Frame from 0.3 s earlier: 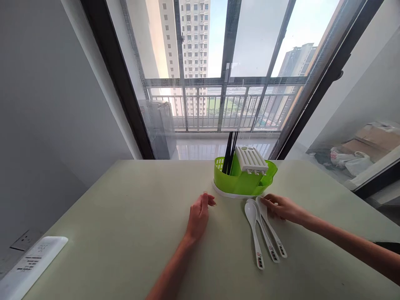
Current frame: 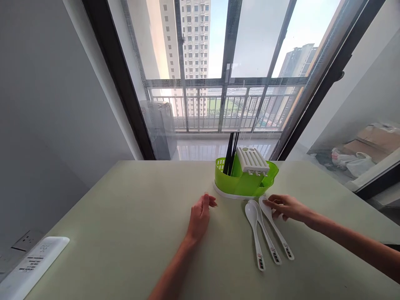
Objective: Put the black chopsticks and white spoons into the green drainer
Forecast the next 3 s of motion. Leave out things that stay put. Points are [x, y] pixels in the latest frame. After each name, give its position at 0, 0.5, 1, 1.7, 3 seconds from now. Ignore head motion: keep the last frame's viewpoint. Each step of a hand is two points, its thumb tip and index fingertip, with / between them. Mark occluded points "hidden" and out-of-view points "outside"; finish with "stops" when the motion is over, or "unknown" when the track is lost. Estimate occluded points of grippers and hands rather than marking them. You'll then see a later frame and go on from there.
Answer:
white spoon: [275, 227] [275, 194] [246, 147] [229, 170] [234, 174]
right hand: [261, 200]/[269, 209] [277, 171]/[270, 167] [257, 139]/[256, 133] [234, 169]/[231, 171] [265, 222]/[267, 221]

